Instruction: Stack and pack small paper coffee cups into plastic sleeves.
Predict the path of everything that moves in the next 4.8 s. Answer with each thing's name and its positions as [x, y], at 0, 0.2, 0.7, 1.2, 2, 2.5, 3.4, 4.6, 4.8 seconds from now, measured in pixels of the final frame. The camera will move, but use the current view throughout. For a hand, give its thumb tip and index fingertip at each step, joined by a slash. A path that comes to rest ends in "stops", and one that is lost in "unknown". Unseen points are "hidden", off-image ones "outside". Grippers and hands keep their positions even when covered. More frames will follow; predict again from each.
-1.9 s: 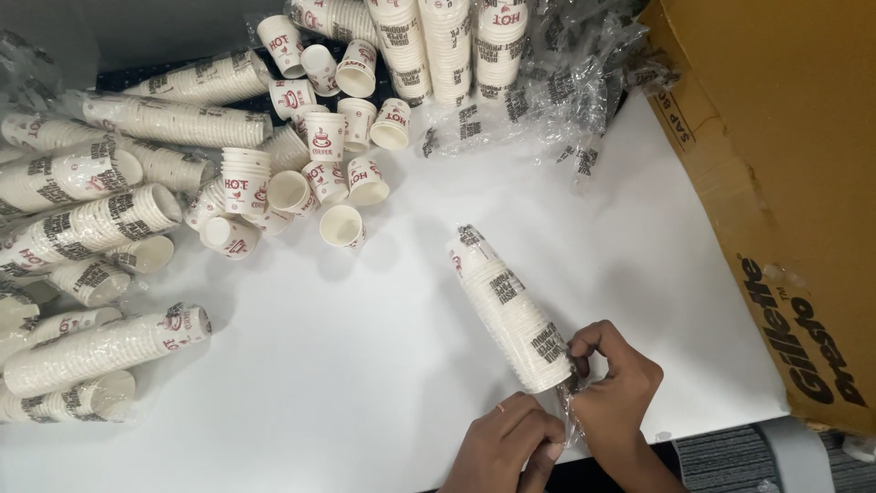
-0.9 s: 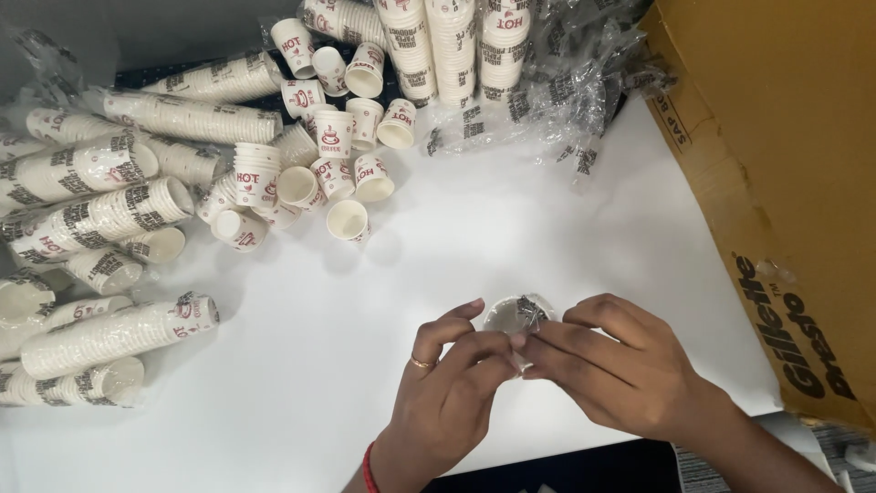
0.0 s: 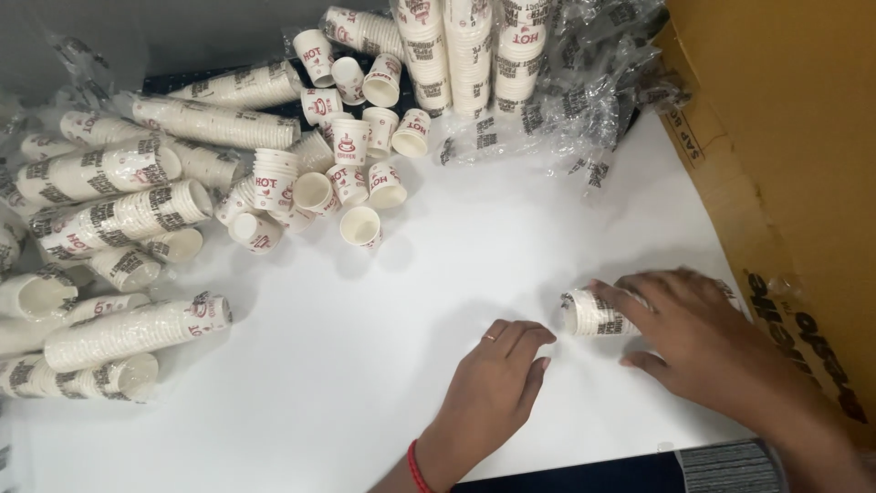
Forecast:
plastic-wrapped stack of paper cups: [623, 310] [583, 329] [535, 373] [522, 338] [253, 153] stops
white paper cup with red print: [360, 226] [360, 226] [360, 226] [360, 226] [360, 226] [360, 226] [359, 311] [457, 271] [473, 293]
white paper cup with red print: [412, 133] [412, 133] [412, 133] [412, 133] [412, 133] [394, 117] [482, 262] [510, 182] [510, 182]
left hand: [545, 367]/[553, 343] [553, 378]/[537, 342] [531, 407]/[502, 365] [513, 405]/[482, 343] [446, 340]/[449, 311] [431, 338]/[440, 314] [391, 322]/[362, 284] [474, 284]/[439, 248] [497, 314]/[478, 276]
right hand: [628, 361]/[598, 287] [578, 362]/[557, 294] [516, 408]/[520, 333] [528, 365]/[539, 293] [484, 233]/[467, 207] [392, 132]/[377, 107] [467, 253]/[459, 255] [478, 316]/[480, 257] [520, 283]/[503, 247]

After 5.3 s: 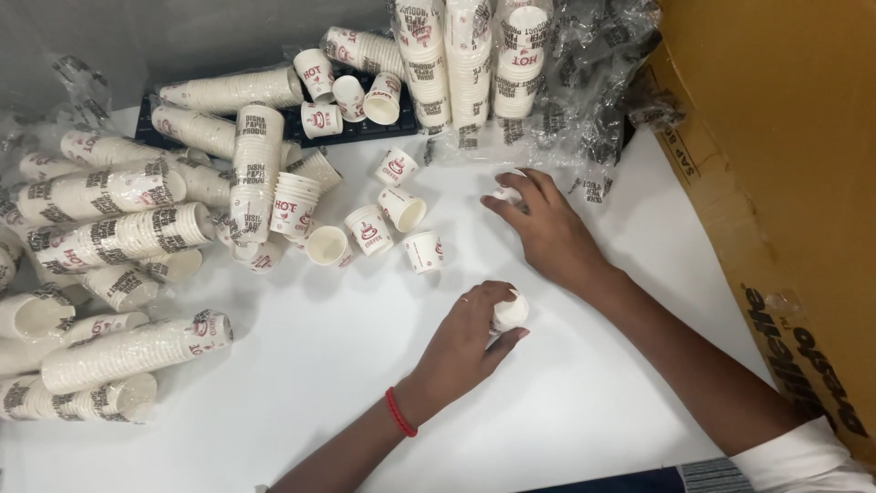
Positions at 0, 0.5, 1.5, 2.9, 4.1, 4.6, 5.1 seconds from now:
stack of nested paper cups: [509, 311] [495, 302] [499, 296] [483, 291] [481, 299] [493, 299] [483, 299]
white paper cup with red print: [509, 196] [505, 288] hidden hidden hidden hidden hidden
white paper cup with red print: [423, 251] [417, 249] [503, 290] hidden hidden hidden hidden
white paper cup with red print: [368, 229] [368, 229] [368, 229] [377, 199] [509, 264] [505, 295] hidden
white paper cup with red print: [328, 246] [328, 246] [328, 246] [328, 246] [425, 258] [400, 249] [464, 302]
left hand: [525, 336]/[510, 297] [436, 267]/[434, 239] [507, 306]/[518, 288] [411, 243]/[394, 197] [447, 275]/[430, 236] [416, 253]/[394, 226] [485, 314]/[460, 270]
right hand: [530, 223]/[489, 199] [495, 308]/[511, 285] [493, 322]/[493, 246] [468, 317]/[461, 269] [520, 276]/[526, 246] [499, 322]/[479, 299] [486, 326]/[484, 263]

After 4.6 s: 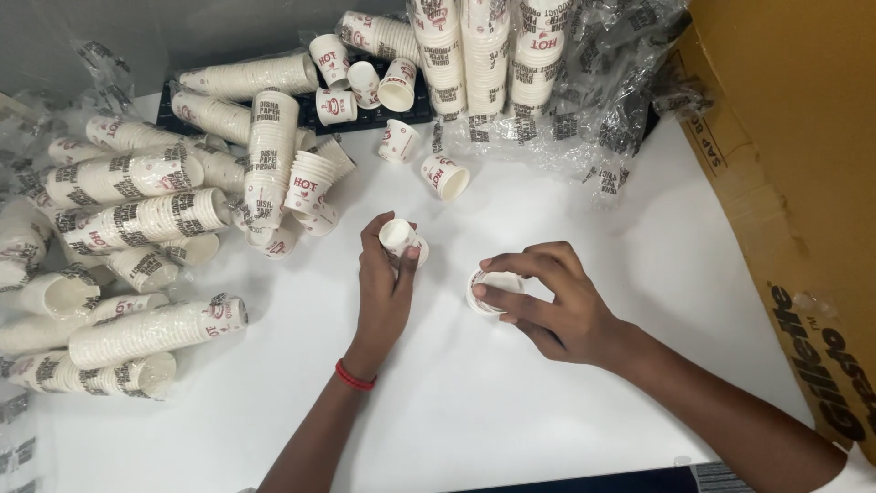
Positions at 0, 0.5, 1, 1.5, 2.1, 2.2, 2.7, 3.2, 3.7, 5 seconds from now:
stack of nested paper cups: [490, 292] [483, 292] [478, 288] [477, 288] [477, 285] [477, 285] [480, 285] [480, 284] stops
short stack of paper cups: [309, 182] [309, 182] [309, 182] [325, 188] [416, 226] [438, 259] [479, 280] hidden hidden hidden
white paper cup with red print: [401, 241] [463, 293] hidden hidden hidden hidden hidden hidden hidden hidden
white paper cup with red print: [445, 177] [445, 177] [445, 177] [445, 177] [445, 177] [445, 177] [445, 177] [445, 177] [445, 177] [492, 218]
white paper cup with red print: [275, 241] [275, 241] [275, 241] [275, 241] [275, 241] [275, 241] [275, 241] [275, 241] [275, 241] [344, 271]
white paper cup with red print: [319, 218] [319, 218] [319, 218] [319, 218] [319, 218] [319, 218] [319, 218] [396, 258] [470, 280] hidden
left hand: [416, 245]/[394, 217] [483, 306]/[456, 262] [405, 251]/[361, 206] [343, 219]/[345, 173] [414, 250]/[377, 207] [431, 274]/[409, 245] [509, 305]/[480, 229] [410, 282]/[409, 241] [487, 311]/[488, 281] [363, 277]/[330, 244]
right hand: [497, 315]/[476, 291] [486, 319]/[483, 255] [480, 313]/[470, 289] [480, 313]/[472, 264] [521, 278]/[522, 228] [528, 279]/[531, 224] [500, 297]/[494, 265] [480, 313]/[479, 269] [479, 316]/[489, 248] [502, 233]/[507, 207]

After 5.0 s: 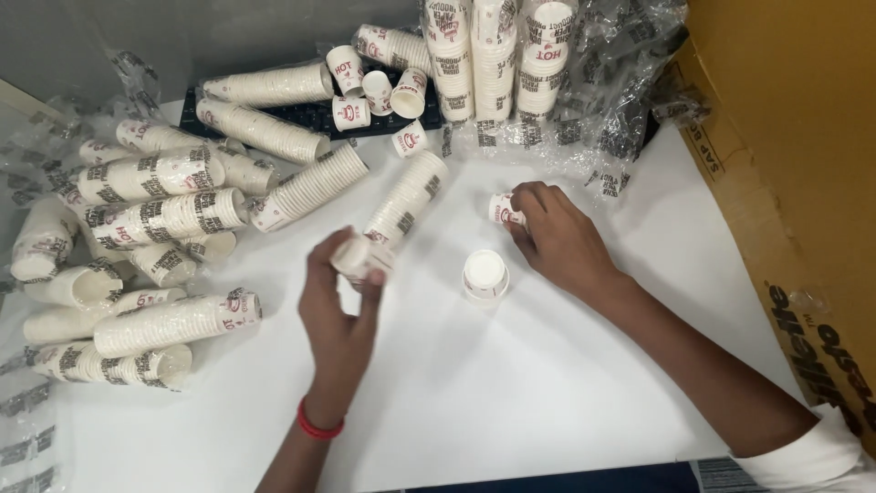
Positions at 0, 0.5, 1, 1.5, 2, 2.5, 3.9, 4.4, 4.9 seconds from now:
stack of nested paper cups: [485, 275] [494, 270] [491, 274] [499, 266] [499, 266] [503, 265] [571, 217] [502, 260] [505, 264]
white paper cup with red print: [508, 210] [541, 195] [502, 266] hidden hidden hidden hidden hidden hidden
white paper cup with red print: [409, 140] [409, 140] [409, 140] [409, 140] [409, 140] [409, 140] [409, 140] [409, 140] [414, 163]
white paper cup with red print: [363, 259] [494, 264] hidden hidden hidden hidden hidden hidden hidden
white paper cup with red print: [409, 93] [409, 93] [409, 93] [409, 93] [420, 83] [424, 134] stops
white paper cup with red print: [345, 68] [345, 68] [345, 68] [345, 68] [345, 68] [355, 49] [492, 253] [483, 270] hidden
white paper cup with red print: [350, 112] [350, 112] [350, 112] [345, 101] [342, 130] stops
left hand: [379, 267]/[348, 233] [517, 284]/[504, 249] [476, 325]/[419, 261] [429, 126]/[410, 56] [437, 132]/[424, 94] [365, 84]/[351, 17] [518, 289]/[462, 209] [498, 316]/[448, 217] [429, 172]/[423, 126]
right hand: [513, 229]/[519, 203] [537, 207]/[534, 170] [489, 295]/[505, 268] [498, 302]/[526, 216] [501, 291]/[517, 214] [511, 285]/[519, 212] [568, 242]/[594, 185] [495, 294]/[482, 237] [486, 312]/[501, 210]

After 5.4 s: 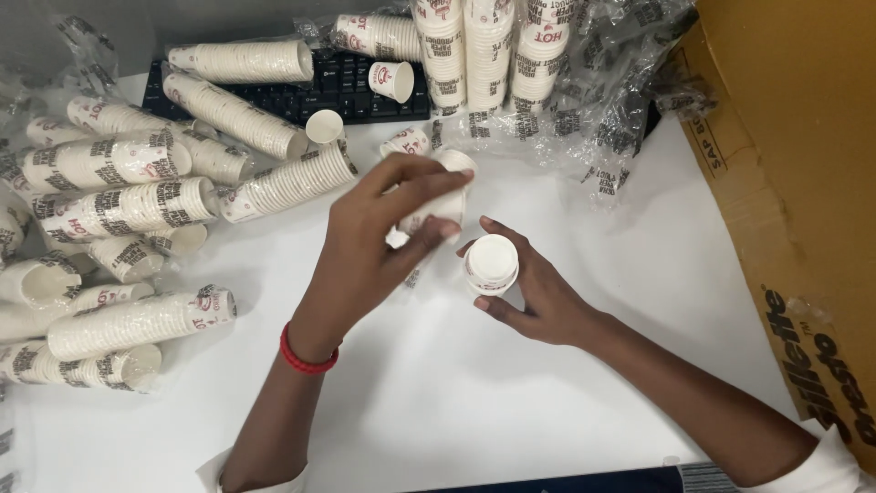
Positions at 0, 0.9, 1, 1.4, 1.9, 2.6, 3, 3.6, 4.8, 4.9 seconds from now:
clear printed plastic sleeve: [483, 129] [483, 129] [483, 129] [483, 129] [483, 129] [483, 129] [483, 129] [483, 129] [453, 179] [445, 184]
stack of nested paper cups: [491, 264] [484, 268] [484, 268] [485, 273] [463, 255] [423, 260] [422, 255] [416, 246] [532, 318] [549, 308]
white paper cup with red print: [405, 145] [407, 142] [406, 140] [470, 250] [448, 230] hidden hidden hidden hidden hidden
left hand: [459, 233]/[461, 176] [422, 159]/[408, 121] [424, 140]/[405, 102] [481, 283]/[467, 228] [484, 260]/[445, 204] [364, 227]/[422, 201] [376, 237]/[414, 196] [374, 236]/[419, 194] [429, 169]/[429, 176] [414, 182]/[416, 191]
right hand: [477, 303]/[484, 225] [470, 307]/[467, 235] [471, 308]/[468, 237] [479, 311]/[468, 251] [476, 314]/[476, 223] [476, 321]/[489, 316] [482, 306]/[491, 303] [621, 262]/[613, 243] [528, 404]/[516, 306] [527, 395]/[534, 297]

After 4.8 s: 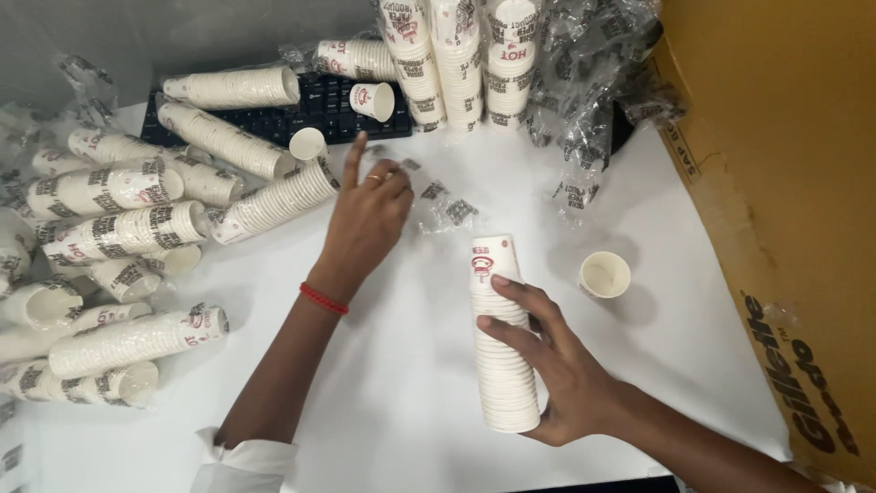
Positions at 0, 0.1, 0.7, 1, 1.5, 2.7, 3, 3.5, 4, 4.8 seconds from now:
clear printed plastic sleeve: [430, 199] [419, 205] [387, 206] [399, 213] [407, 206] [473, 212] [488, 225] [473, 233] [485, 227] [439, 215]
stack of nested paper cups: [504, 336] [518, 325] [500, 328] [475, 365] [472, 360] [476, 369] [472, 375] [469, 396] [466, 389] [477, 364]
left hand: [403, 191]/[404, 198] [385, 205]/[387, 214] [429, 247]/[425, 237] [423, 250]/[411, 258] [411, 250]/[407, 248] [439, 292]/[449, 257] [442, 298]/[440, 269] [412, 287]/[422, 263] [434, 288]/[435, 257] [442, 298]/[456, 273]
right hand: [499, 422]/[479, 326] [496, 414]/[494, 316] [503, 395]/[484, 298] [498, 443]/[447, 355] [493, 435]/[443, 350] [493, 433]/[442, 357] [494, 448]/[440, 367] [494, 470]/[440, 389] [484, 469]/[437, 386] [481, 423]/[448, 341]

